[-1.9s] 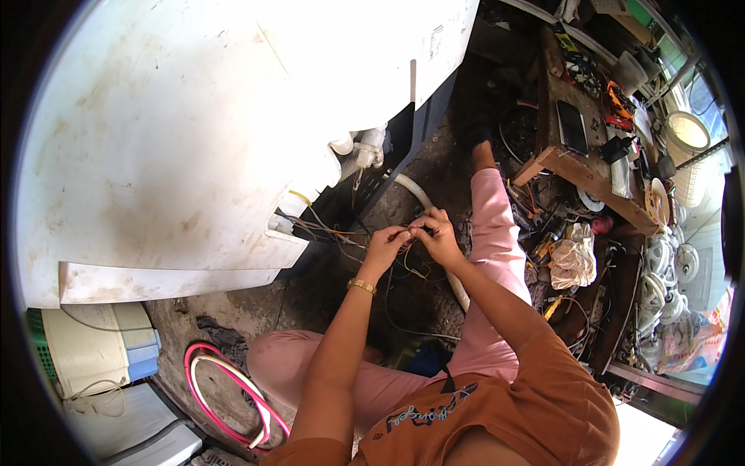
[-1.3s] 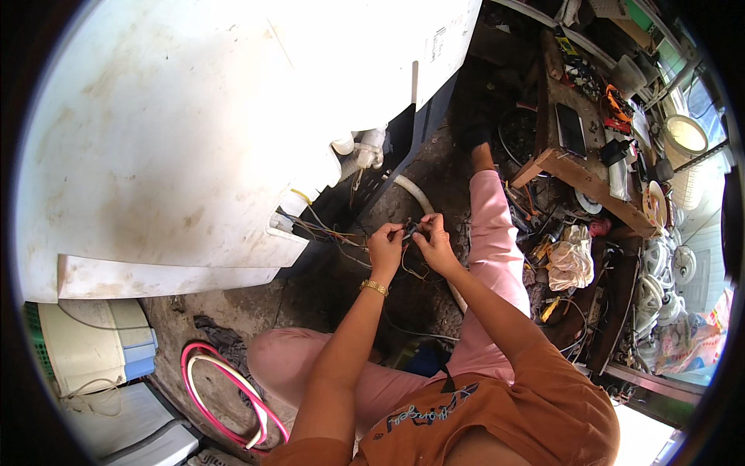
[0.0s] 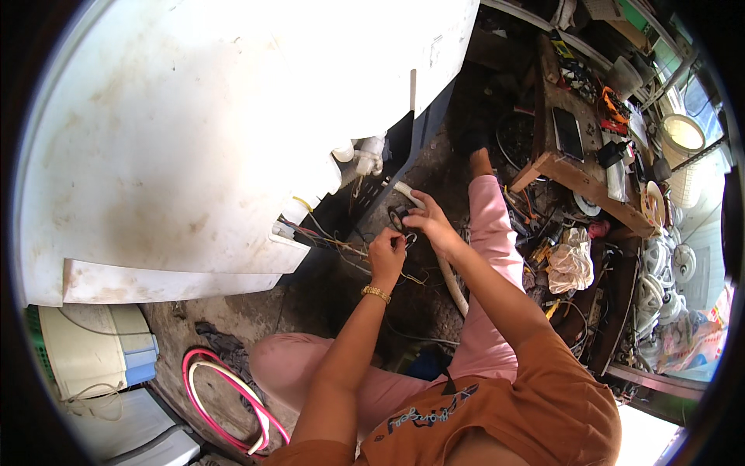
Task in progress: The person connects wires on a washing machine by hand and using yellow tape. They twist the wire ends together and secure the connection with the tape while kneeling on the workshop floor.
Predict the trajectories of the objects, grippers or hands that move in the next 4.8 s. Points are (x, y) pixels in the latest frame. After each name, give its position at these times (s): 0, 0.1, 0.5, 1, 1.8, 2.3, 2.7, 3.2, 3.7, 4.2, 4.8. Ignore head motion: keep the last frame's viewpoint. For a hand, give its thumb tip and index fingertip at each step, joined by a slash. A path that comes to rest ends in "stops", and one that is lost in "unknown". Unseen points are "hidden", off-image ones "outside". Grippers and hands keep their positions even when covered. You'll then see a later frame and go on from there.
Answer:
black electrical tape roll: (397, 218) (403, 226) (420, 224) (405, 243) (415, 239) (398, 224) (403, 241) (406, 211) (425, 228) (422, 254) (417, 237)
left hand: (400, 238)/(398, 238) (396, 234)/(393, 233) (406, 239)/(406, 235) (398, 236)/(395, 234) (405, 239)/(410, 234) (412, 242)/(415, 238) (395, 235)/(393, 231) (408, 243)/(408, 240) (411, 241)/(413, 238) (403, 235)/(403, 232) (405, 239)/(404, 234)
right hand: (409, 224)/(412, 197) (413, 238)/(412, 206) (431, 235)/(420, 213) (423, 247)/(423, 221) (410, 237)/(411, 228) (417, 229)/(412, 208) (418, 248)/(413, 225) (415, 217)/(413, 201) (437, 233)/(433, 219) (438, 263)/(431, 245) (437, 246)/(427, 220)

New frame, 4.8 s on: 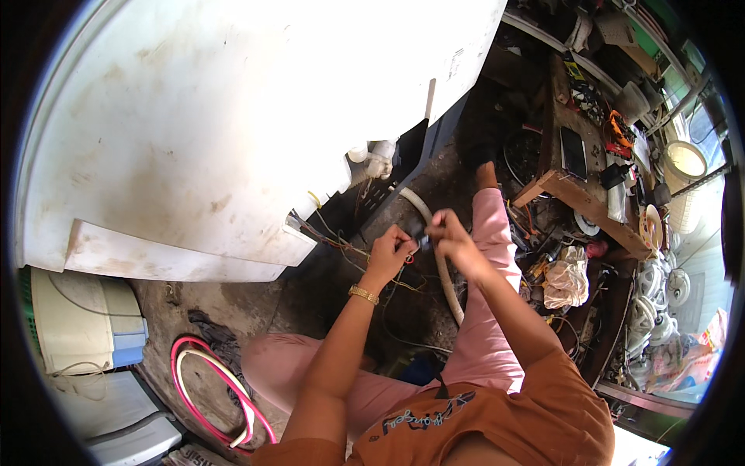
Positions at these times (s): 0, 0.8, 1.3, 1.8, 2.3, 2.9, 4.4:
black electrical tape roll: (423, 241) (424, 261) (413, 245) (415, 216) (438, 220) (427, 249) (411, 266)
left hand: (410, 243)/(409, 238) (406, 240)/(405, 236) (409, 240)/(410, 237) (409, 243)/(409, 241) (426, 244)/(426, 244) (412, 238)/(413, 241) (412, 262)/(399, 253)
right hand: (441, 251)/(433, 225) (434, 274)/(431, 254) (432, 263)/(427, 239) (429, 237)/(425, 210) (448, 233)/(451, 215) (420, 250)/(428, 238) (429, 255)/(431, 258)

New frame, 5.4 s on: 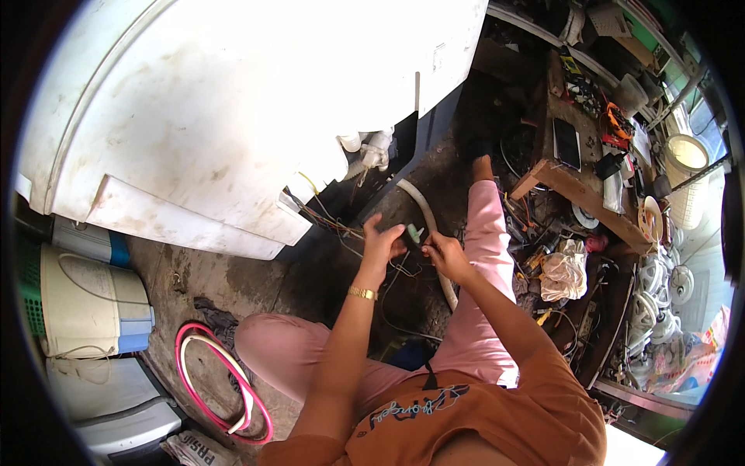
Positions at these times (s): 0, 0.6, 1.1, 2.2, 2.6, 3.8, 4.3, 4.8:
black electrical tape roll: (413, 235) (424, 239) (432, 251) (429, 265) (431, 264) (432, 239) (433, 270) (441, 280)
bundle of coloured wires: (359, 236) (363, 241) (376, 247) (365, 244) (368, 243) (363, 240) (368, 238) (373, 241)
left hand: (403, 228)/(386, 216) (414, 235)/(413, 228) (431, 232)/(421, 242) (404, 230)/(407, 223) (414, 253)/(413, 242) (414, 242)/(416, 241) (410, 233)/(409, 211) (429, 282)/(427, 275)
right hand: (424, 247)/(429, 247) (413, 239)/(423, 223) (420, 259)/(426, 244) (414, 247)/(415, 261) (417, 245)/(418, 255) (426, 244)/(428, 237) (436, 268)/(439, 248) (437, 288)/(445, 271)

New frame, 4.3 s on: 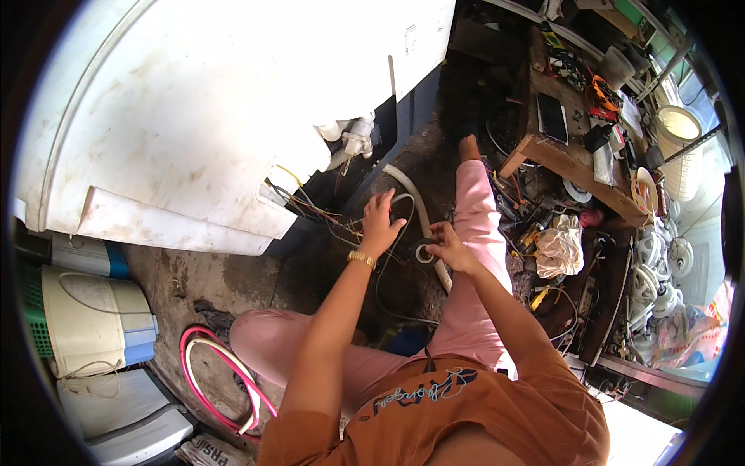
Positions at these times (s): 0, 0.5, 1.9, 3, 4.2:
black electrical tape roll: (425, 253) (431, 263) (383, 243) (391, 190) (404, 207)
left hand: (398, 217)/(395, 195) (419, 265)/(416, 258) (384, 257)/(375, 239) (389, 227)/(390, 225) (384, 223)/(384, 219)
right hand: (428, 251)/(430, 230) (428, 271)/(435, 252) (393, 244)/(394, 242) (397, 222)/(394, 217) (388, 218)/(390, 213)

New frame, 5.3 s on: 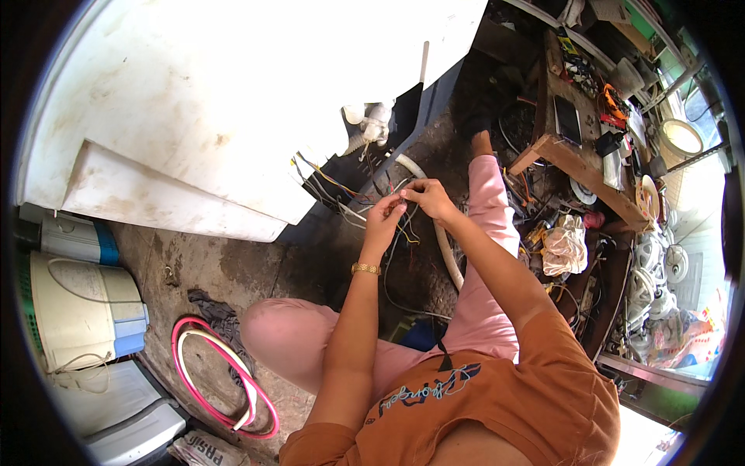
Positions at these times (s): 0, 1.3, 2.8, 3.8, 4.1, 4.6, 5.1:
black electrical tape roll: (417, 190) (439, 202) (427, 217) (432, 205) (421, 211) (426, 209) (427, 234)
bundle of coloured wires: (367, 203) (369, 205) (376, 209) (382, 206) (374, 209) stops
left hand: (401, 204)/(401, 195) (409, 213)/(403, 199) (410, 216)/(409, 215) (428, 223)/(426, 221) (413, 220)/(413, 221) (419, 227)/(424, 225) (411, 224)/(415, 217)
right hand: (400, 193)/(404, 195) (436, 215)/(440, 203) (420, 217)/(421, 216) (436, 209)/(435, 194) (425, 224)/(428, 200) (434, 217)/(435, 198) (425, 241)/(428, 226)

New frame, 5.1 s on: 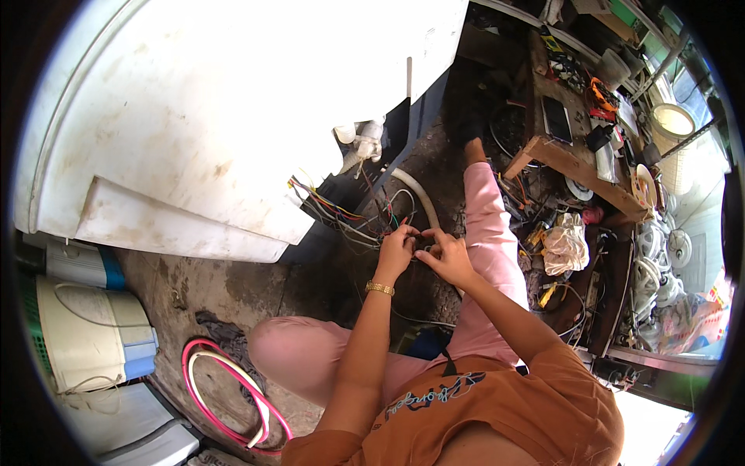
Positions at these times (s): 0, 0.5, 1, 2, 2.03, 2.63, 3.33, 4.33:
black electrical tape roll: (425, 245) (426, 235) (411, 246) (429, 221) (430, 218) (428, 223) (437, 220) (421, 240)
left hand: (410, 236)/(413, 229) (412, 239)/(417, 236) (409, 231)/(411, 227) (418, 239)/(419, 236) (419, 239)/(420, 236) (421, 241)/(422, 239) (424, 240)/(425, 238) (419, 230)/(420, 225)
right hand: (423, 252)/(426, 237) (423, 233)/(419, 224) (429, 262)/(425, 242) (441, 240)/(440, 221) (441, 233)/(441, 215) (447, 238)/(444, 221) (451, 239)/(451, 221) (443, 261)/(440, 239)

